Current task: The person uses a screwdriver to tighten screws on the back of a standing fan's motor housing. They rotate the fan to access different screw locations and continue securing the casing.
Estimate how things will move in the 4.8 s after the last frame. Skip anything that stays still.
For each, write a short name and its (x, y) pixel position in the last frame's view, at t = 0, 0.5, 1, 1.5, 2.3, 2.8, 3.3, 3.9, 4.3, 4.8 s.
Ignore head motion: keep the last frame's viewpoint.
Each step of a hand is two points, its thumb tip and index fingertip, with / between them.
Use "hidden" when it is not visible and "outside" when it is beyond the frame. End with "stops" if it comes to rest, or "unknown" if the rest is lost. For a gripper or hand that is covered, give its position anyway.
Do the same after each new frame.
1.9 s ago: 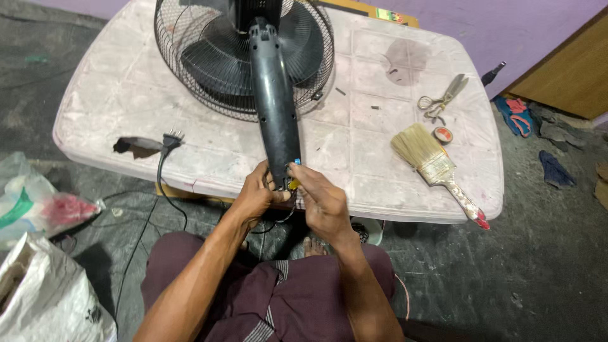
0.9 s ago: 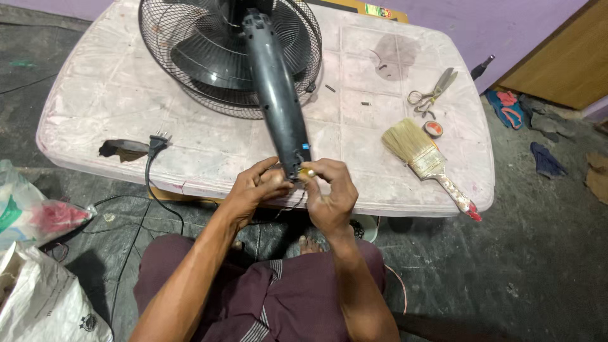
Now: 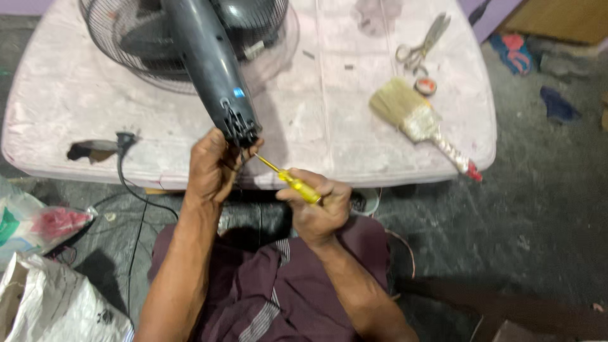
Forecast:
black electric fan: (198, 36) (212, 50) (207, 50) (210, 53) (210, 53) (212, 52) (214, 47) (209, 46) (203, 43) (177, 32)
yellow screwdriver: (290, 181) (259, 175) (257, 164) (260, 174) (267, 169) (268, 170) (272, 170) (269, 175) (294, 179) (305, 171)
left hand: (218, 133)/(245, 126) (224, 137)/(249, 132) (224, 138)/(248, 133) (226, 139)/(250, 134) (231, 139)/(252, 139) (234, 141)/(252, 142) (238, 142)/(254, 141) (239, 145)/(251, 143) (243, 161)/(227, 145) (105, 154)/(38, 147)
right hand: (283, 192)/(316, 187) (254, 189)/(260, 193) (259, 178)/(260, 174) (256, 169)/(264, 164) (259, 165)/(271, 154) (259, 166)/(273, 158) (264, 167)/(278, 160) (260, 171)/(273, 162) (297, 171)/(296, 181) (303, 169)/(305, 174)

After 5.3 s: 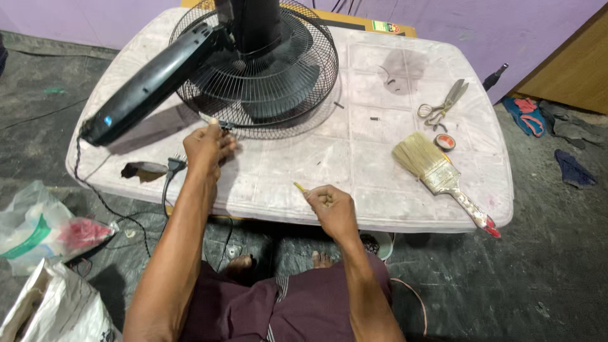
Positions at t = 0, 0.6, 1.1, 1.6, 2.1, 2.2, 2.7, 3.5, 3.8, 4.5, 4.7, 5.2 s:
black electric fan: (237, 66) (237, 63) (254, 64) (248, 73) (261, 89) (262, 86) (248, 79) (247, 80) (281, 82) (324, 87) (283, 78) (260, 72)
yellow screwdriver: (310, 193) (332, 191) (322, 199) (319, 190) (328, 233) (321, 234) (359, 159) (320, 135) (350, 140) (390, 159) (341, 143) (331, 128)
left hand: (216, 123)/(222, 130) (328, 191)/(338, 170) (207, 116)/(203, 123) (219, 122)/(231, 137) (224, 151)/(237, 177) (239, 159)/(258, 182) (219, 176)/(196, 141) (238, 101)/(206, 64) (242, 105)/(214, 64) (261, 127)/(264, 118) (233, 117)/(233, 113) (240, 118)/(253, 118)
right hand: (308, 195)/(309, 198) (342, 173)/(336, 173) (292, 199)/(327, 193) (288, 194)/(315, 176) (292, 233)/(323, 217) (287, 238)/(317, 221) (345, 154)/(335, 150) (330, 120)/(316, 113) (361, 123)/(344, 127) (379, 134)/(390, 103) (328, 124)/(341, 98) (323, 118)/(329, 99)

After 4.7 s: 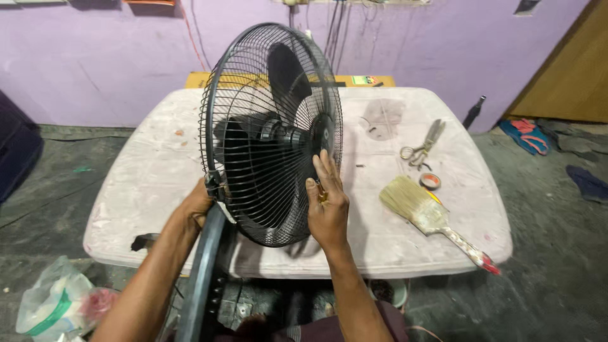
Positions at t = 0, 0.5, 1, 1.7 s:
black electric fan: (266, 147) (249, 143) (262, 136) (264, 131)
yellow screwdriver: (322, 196) (317, 181) (345, 176) (368, 180)
left hand: (231, 181)/(232, 177) (239, 180)/(250, 178) (260, 175)/(269, 171) (244, 194)/(243, 193)
right hand: (308, 181)/(316, 157) (308, 173)/(311, 156) (329, 175)/(325, 173) (377, 167)/(361, 176)

